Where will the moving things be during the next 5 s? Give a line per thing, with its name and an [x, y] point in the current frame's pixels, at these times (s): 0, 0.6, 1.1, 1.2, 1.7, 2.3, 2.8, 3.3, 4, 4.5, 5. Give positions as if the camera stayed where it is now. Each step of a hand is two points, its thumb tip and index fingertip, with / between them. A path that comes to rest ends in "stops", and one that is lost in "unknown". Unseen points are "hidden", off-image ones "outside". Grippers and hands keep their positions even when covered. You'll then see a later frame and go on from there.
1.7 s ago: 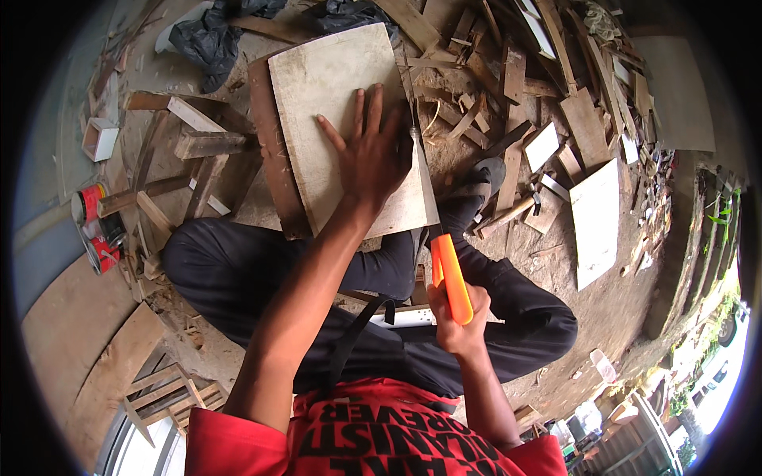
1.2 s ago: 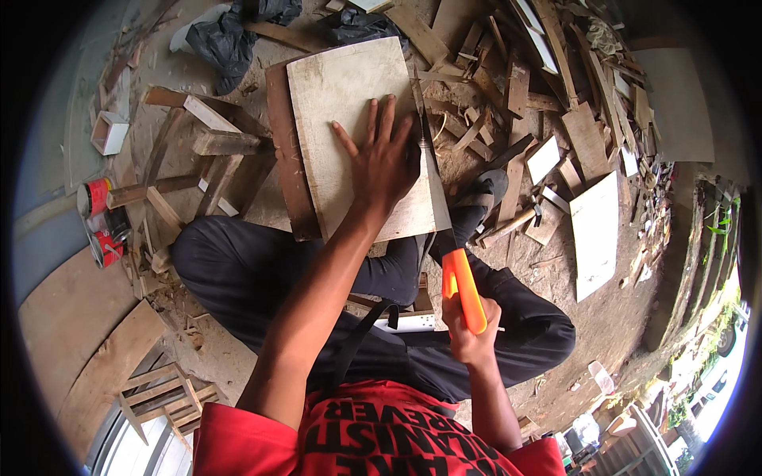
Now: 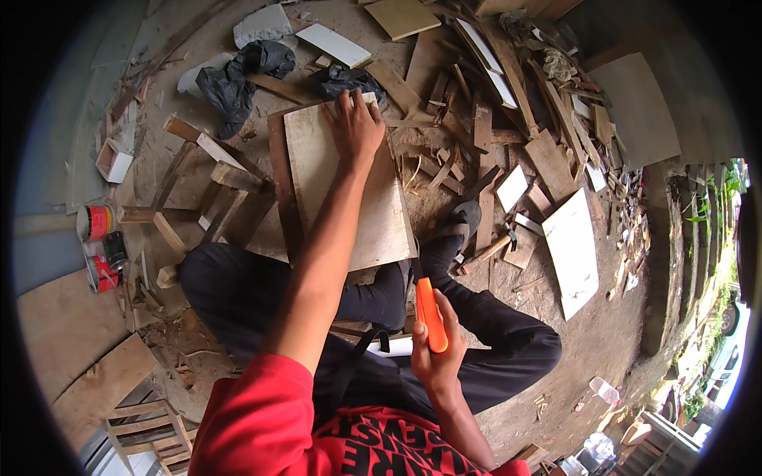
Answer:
hand saw with orange handle and blue blade: [416, 252] [412, 206] [410, 216] [404, 179] [410, 209] [405, 188] [413, 198] [415, 216] [403, 172] [403, 179] [401, 167]
left hand: [372, 105]/[356, 92] [376, 98]/[365, 92] stops
right hand: [413, 320]/[440, 291] [422, 276]/[446, 244] [420, 297]/[441, 265] [418, 246]/[435, 225] [426, 291]/[445, 265] [412, 257]/[433, 223] [404, 278]/[428, 242] [418, 293]/[439, 260] [416, 233]/[430, 208] [413, 251]/[432, 223] [419, 231]/[429, 206]

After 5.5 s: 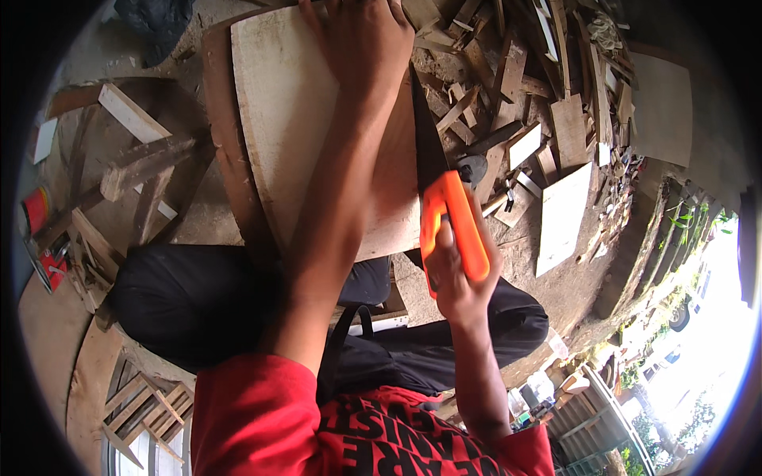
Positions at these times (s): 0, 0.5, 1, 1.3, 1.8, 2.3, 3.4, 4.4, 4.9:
hand saw with orange handle and blue blade: [430, 149] [428, 176] [488, 192] [501, 157] [499, 170] stops
left hand: outside outside outside outside [354, 148]/[340, 102] [345, 146]/[341, 105] [348, 150]/[344, 109] stops
right hand: [441, 252]/[457, 208] [445, 273]/[457, 230] [482, 288]/[505, 261] [482, 217]/[494, 192] [409, 203]/[407, 176] [409, 184]/[403, 179] [374, 266]/[379, 262] [358, 269]/[363, 262] [368, 253]/[377, 244]

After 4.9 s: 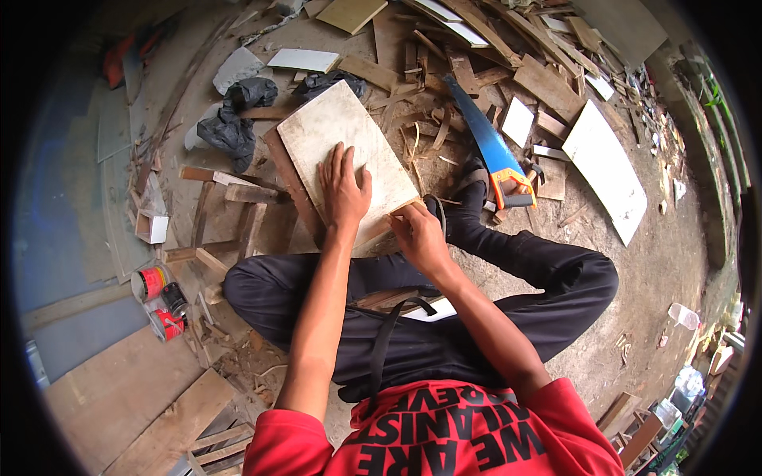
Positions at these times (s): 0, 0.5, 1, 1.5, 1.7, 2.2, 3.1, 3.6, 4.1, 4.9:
right hand: [393, 224]/[397, 215] [415, 281]/[417, 276] [423, 223]/[425, 200] [424, 216]/[420, 204] [422, 220]/[423, 216] [416, 222]/[418, 212] [422, 219]/[417, 209] [420, 217]/[416, 211] [417, 220]/[414, 212] [424, 197]/[418, 195]

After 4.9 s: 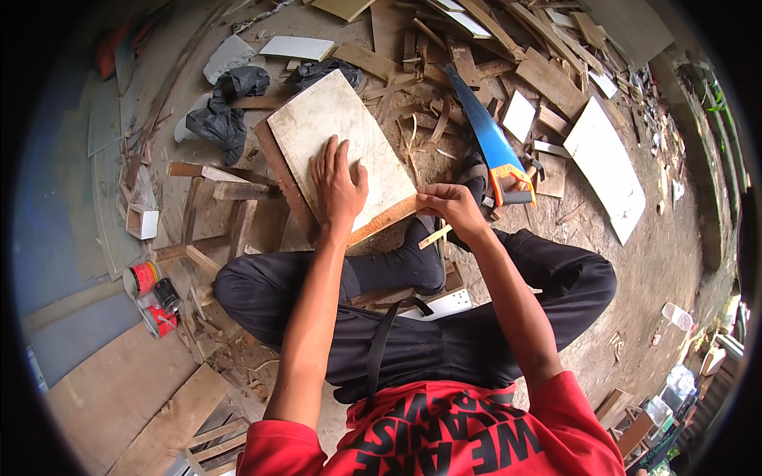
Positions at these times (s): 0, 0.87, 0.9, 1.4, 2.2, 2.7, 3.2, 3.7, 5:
thin pale veneer strip: hidden hidden hidden hidden [391, 200] [469, 227] [533, 156] stops
left hand: [360, 163]/[346, 141] [363, 167]/[347, 144] [364, 167]/[347, 143] [363, 162]/[346, 140] [363, 161]/[349, 140] [360, 162]/[348, 141] [352, 164]/[346, 139] [350, 170]/[346, 144] [329, 240]/[330, 231]
right hand: [422, 193]/[416, 191] [415, 191]/[413, 193] [414, 190]/[413, 192] [414, 189]/[415, 179] [407, 195]/[415, 193] [506, 225]/[509, 223] [398, 220]/[407, 193] [392, 207]/[409, 161] [386, 203]/[409, 167]

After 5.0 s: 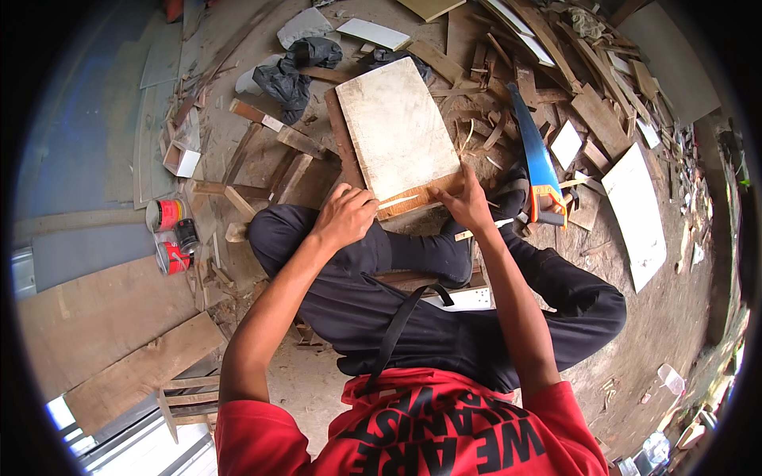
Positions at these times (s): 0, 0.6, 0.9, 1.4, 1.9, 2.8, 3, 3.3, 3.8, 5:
pale plywood board: [398, 136] [398, 136] [395, 136] [399, 133] [401, 133] [419, 124] [388, 96] [267, 132] [231, 180] [243, 162]
narrow white veneer sliver: [396, 201] [398, 202] [396, 200] [400, 176] hidden hidden hidden hidden hidden hidden
left hand: [371, 212]/[374, 204] [370, 209]/[369, 209] [368, 212]/[368, 210] [383, 184]/[388, 179] [437, 209]/[431, 181] [421, 223]/[426, 221] [321, 203]/[322, 190] [218, 216]/[228, 199] [227, 233]/[220, 227] [245, 220]/[239, 213]
right hand: [433, 190]/[459, 163] [433, 190]/[457, 163] [431, 190]/[456, 162] [438, 186]/[467, 160] [533, 203]/[523, 199] [481, 182]/[472, 187] [475, 170]/[461, 167] [357, 158]/[347, 162] [274, 185]/[271, 186] [286, 172]/[284, 170]

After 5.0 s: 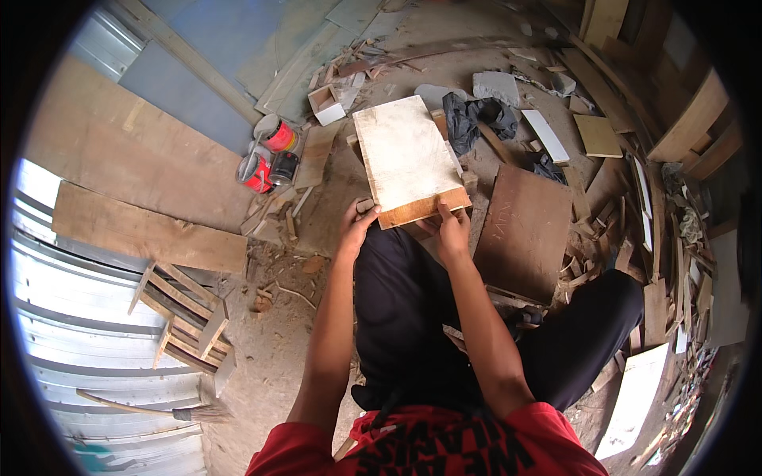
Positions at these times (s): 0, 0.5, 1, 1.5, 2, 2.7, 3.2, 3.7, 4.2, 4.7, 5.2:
pale plywood board: [407, 159] [408, 161] [417, 162] [413, 160] [414, 159] [405, 140] [403, 129] [426, 162] [420, 171] [420, 176] [416, 182]
left hand: [381, 206]/[375, 195] [412, 152]/[397, 129] [397, 148]/[373, 133] [367, 150]/[364, 143] [373, 157]/[366, 145] [363, 150]/[369, 170] [354, 155]/[372, 152] [391, 163]/[381, 155] [381, 173]/[371, 163] [376, 177]/[370, 168] [369, 178]/[371, 177]
right hand: [444, 199]/[440, 196] [443, 200]/[439, 198] [449, 202]/[445, 197] [445, 205]/[443, 198] [446, 205]/[442, 200] [436, 201]/[429, 203] [439, 198]/[434, 200] [448, 216]/[447, 209] [442, 215]/[439, 213] [441, 222]/[438, 221] [437, 229]/[433, 225]

